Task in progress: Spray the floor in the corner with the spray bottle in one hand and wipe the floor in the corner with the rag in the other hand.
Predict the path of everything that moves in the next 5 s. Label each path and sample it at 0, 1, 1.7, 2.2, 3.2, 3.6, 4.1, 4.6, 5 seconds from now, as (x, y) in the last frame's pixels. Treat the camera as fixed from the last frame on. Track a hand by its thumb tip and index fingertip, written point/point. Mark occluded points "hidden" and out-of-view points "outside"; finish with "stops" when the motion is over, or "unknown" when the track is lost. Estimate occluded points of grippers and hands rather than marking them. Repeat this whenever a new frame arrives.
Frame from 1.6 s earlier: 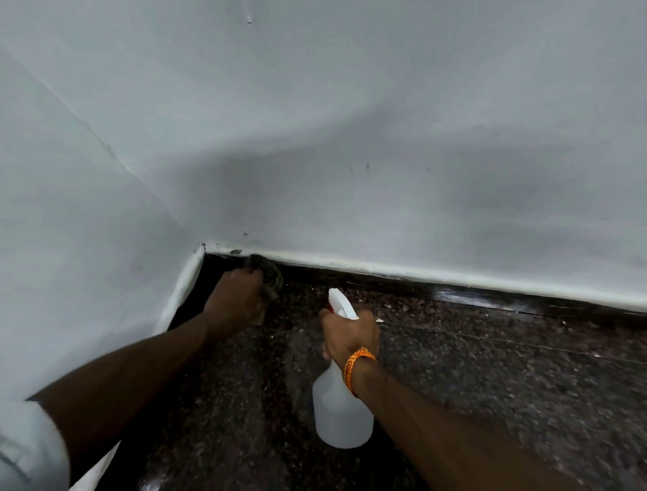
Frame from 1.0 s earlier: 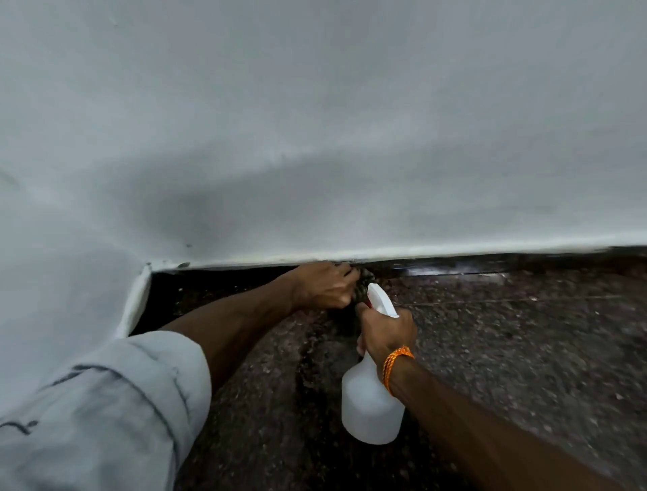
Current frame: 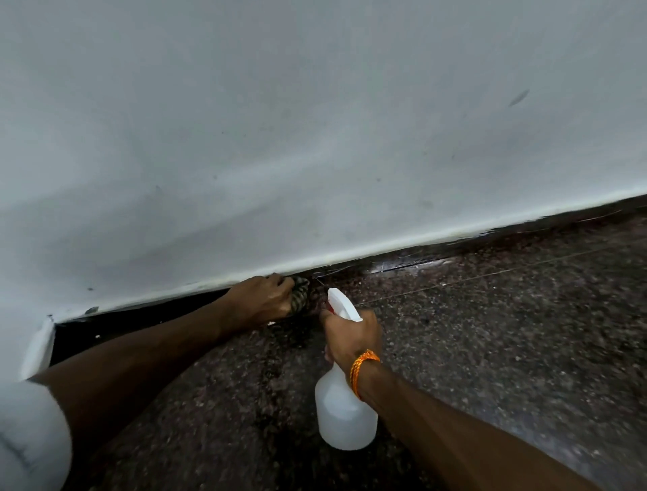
white translucent spray bottle: (344, 384) (383, 388) (421, 377) (426, 362) (474, 371) (470, 367) (512, 350) (518, 341) (532, 339)
dark patterned rag: (296, 295) (301, 292) (343, 292) (380, 275) (422, 266) (405, 275) (428, 275) (477, 264) (485, 252)
left hand: (281, 292)/(284, 288) (282, 298)/(279, 295) (326, 292)/(318, 292) (344, 278)/(350, 274) (394, 261)/(394, 260) (388, 265)/(380, 266) (416, 269)/(404, 271) (464, 253)/(444, 257) (472, 246)/(460, 243)
right hand: (321, 315)/(331, 329) (365, 317)/(380, 325) (408, 301)/(421, 312) (408, 290)/(407, 302) (460, 292)/(471, 303) (453, 293)/(467, 304) (506, 275)/(511, 291) (524, 270)/(518, 286) (532, 266)/(522, 286)

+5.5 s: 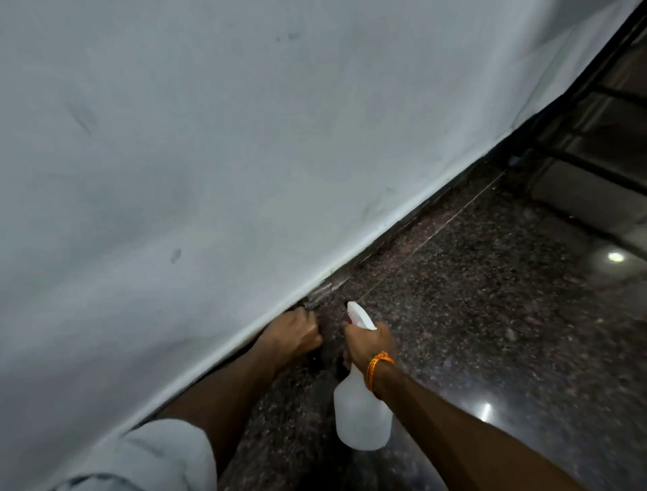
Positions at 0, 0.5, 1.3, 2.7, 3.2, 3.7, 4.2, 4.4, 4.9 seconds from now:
white translucent spray bottle: (361, 390) (378, 379) (401, 373) (472, 272) (498, 261) (488, 264) (506, 255) (518, 255) (518, 233)
dark patterned rag: (313, 316) (304, 319) (355, 287) (398, 259) (404, 245) (415, 239) (439, 215) (412, 244) (421, 235)
left hand: (282, 356)/(281, 350) (293, 338)/(287, 339) (340, 295)/(339, 286) (384, 255)/(378, 257) (397, 248)/(385, 251) (398, 241)/(397, 239) (430, 220)/(420, 221) (404, 247)/(390, 250) (413, 239)/(401, 242)
right hand: (339, 326)/(354, 330) (352, 309)/(363, 318) (382, 312)/(395, 317) (439, 229)/(450, 228) (451, 224)/(458, 231) (448, 228)/(452, 231) (471, 218)/(480, 220) (483, 217)/(488, 221) (486, 197)/(489, 202)

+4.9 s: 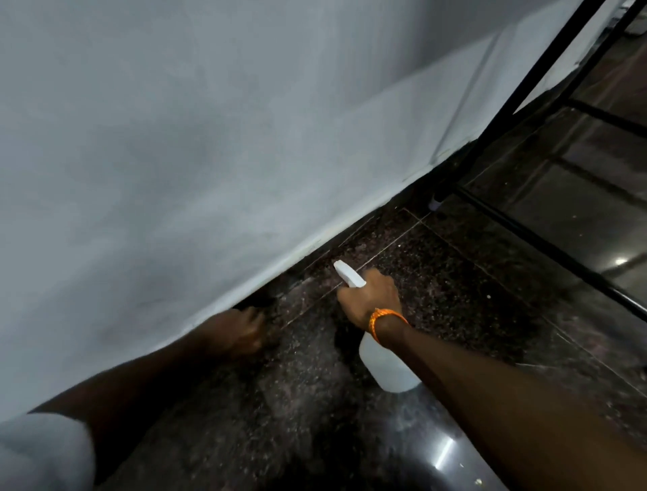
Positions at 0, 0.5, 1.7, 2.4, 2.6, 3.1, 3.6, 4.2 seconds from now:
white translucent spray bottle: (377, 343) (387, 339) (448, 313) (433, 316) (428, 317) (429, 308) (444, 302) (447, 304)
dark patterned rag: (265, 324) (262, 325) (372, 239) (319, 285) (324, 282) (353, 274) (395, 218) (367, 242)
left hand: (245, 334)/(233, 335) (241, 330)/(231, 339) (354, 250)/(357, 246) (298, 279)/(297, 274) (318, 279)/(317, 271) (353, 300)/(358, 286) (383, 232)/(373, 231) (344, 262)/(343, 265)
right hand: (342, 286)/(353, 288) (348, 284)/(360, 286) (421, 254)/(424, 267) (408, 257)/(407, 262) (400, 256)/(408, 264) (410, 247)/(416, 257) (429, 245)/(432, 257) (429, 247)/(431, 261)

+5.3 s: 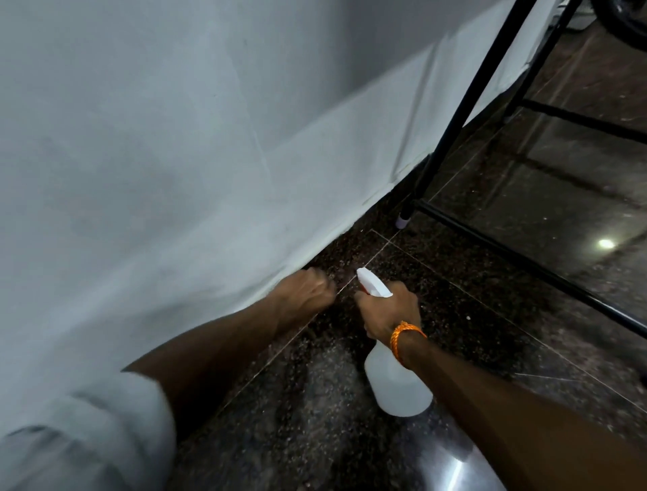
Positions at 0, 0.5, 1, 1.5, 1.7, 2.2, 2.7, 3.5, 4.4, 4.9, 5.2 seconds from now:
white translucent spray bottle: (389, 357) (388, 354) (376, 366) (359, 390) (368, 386) (367, 377) (291, 452) outside outside outside outside
dark patterned rag: (328, 281) (296, 311) (263, 342) (258, 341) (278, 335) (251, 361) (179, 462) (189, 442) (183, 411) outside outside
right hand: (353, 290)/(362, 298) (352, 291)/(362, 300) (331, 311)/(338, 316) (305, 330)/(320, 334) (314, 328)/(329, 331) (318, 318)/(328, 320) (233, 398)/(253, 384) (201, 444)/(231, 432) (215, 444)/(244, 432) outside outside

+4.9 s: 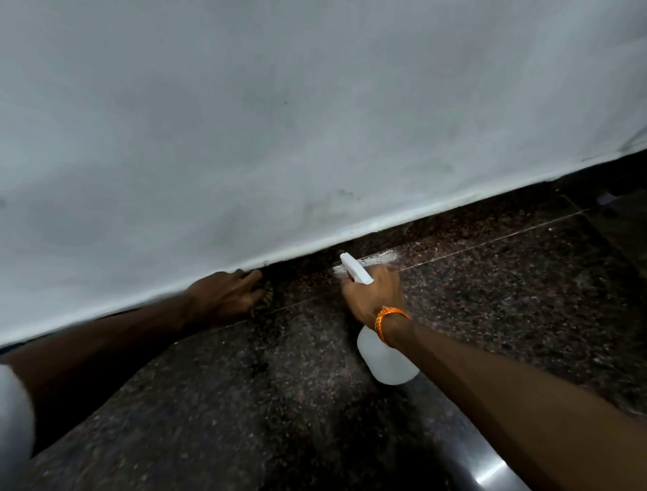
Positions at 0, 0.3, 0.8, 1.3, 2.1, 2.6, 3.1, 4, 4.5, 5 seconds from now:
white translucent spray bottle: (378, 333) (364, 342) (378, 344) (372, 327) (262, 356) (233, 387) (241, 408) (212, 412) (173, 426) (194, 410)
dark patterned rag: (262, 292) (281, 293) (345, 267) (281, 285) (193, 312) (191, 331) (258, 287) (137, 337) (127, 339) (142, 333)
left hand: (249, 305)/(244, 296) (260, 304)/(269, 287) (323, 273)/(311, 277) (252, 307)/(249, 307) (174, 326)/(183, 318) (168, 332)/(188, 318) (240, 299)/(236, 294) (109, 346)/(107, 341) (104, 336)/(103, 336) (109, 347)/(118, 335)
right hand: (345, 282)/(356, 295) (327, 291)/(341, 297) (346, 286)/(356, 297) (344, 277)/(353, 287) (245, 296)/(248, 302) (227, 323)/(231, 334) (246, 343)/(246, 349) (202, 344)/(216, 347) (164, 354)/(168, 358) (177, 338)/(194, 346)

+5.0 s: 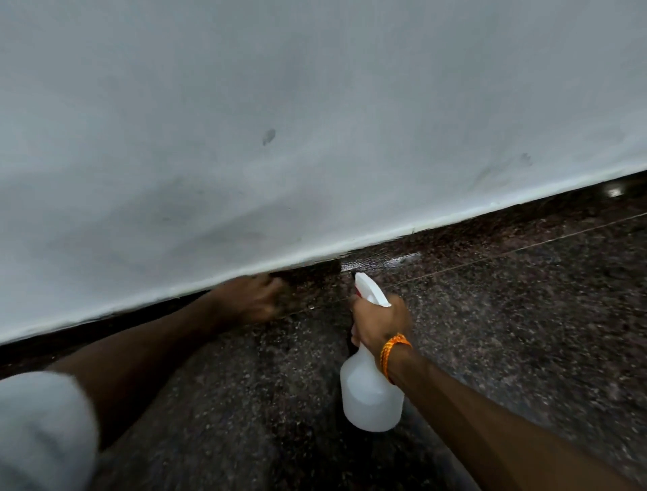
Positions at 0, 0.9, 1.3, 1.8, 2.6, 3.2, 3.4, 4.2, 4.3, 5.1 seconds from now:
white translucent spray bottle: (370, 368) (282, 397) (259, 389) (241, 406) (279, 398) (165, 433) (143, 444) (180, 432) (176, 437) (46, 466)
dark patterned rag: (284, 296) (202, 314) (170, 321) (153, 325) (199, 313) (3, 378) (31, 360) (149, 321) (132, 326) outside
left hand: (258, 306)/(259, 297) (167, 334)/(169, 325) (136, 330)/(138, 320) (185, 335)/(190, 328) (180, 325)/(170, 326) outside/(5, 370) (14, 370)/(32, 352) (131, 341)/(140, 333) (109, 346)/(117, 336) outside
right hand: (346, 297)/(354, 308) (260, 316)/(279, 322) (216, 331)/(233, 337) (217, 334)/(227, 343) (253, 323)/(274, 332) (125, 367)/(151, 368) (98, 376)/(131, 377) (144, 362)/(181, 366) (146, 361)/(180, 367) (51, 387)/(48, 395)

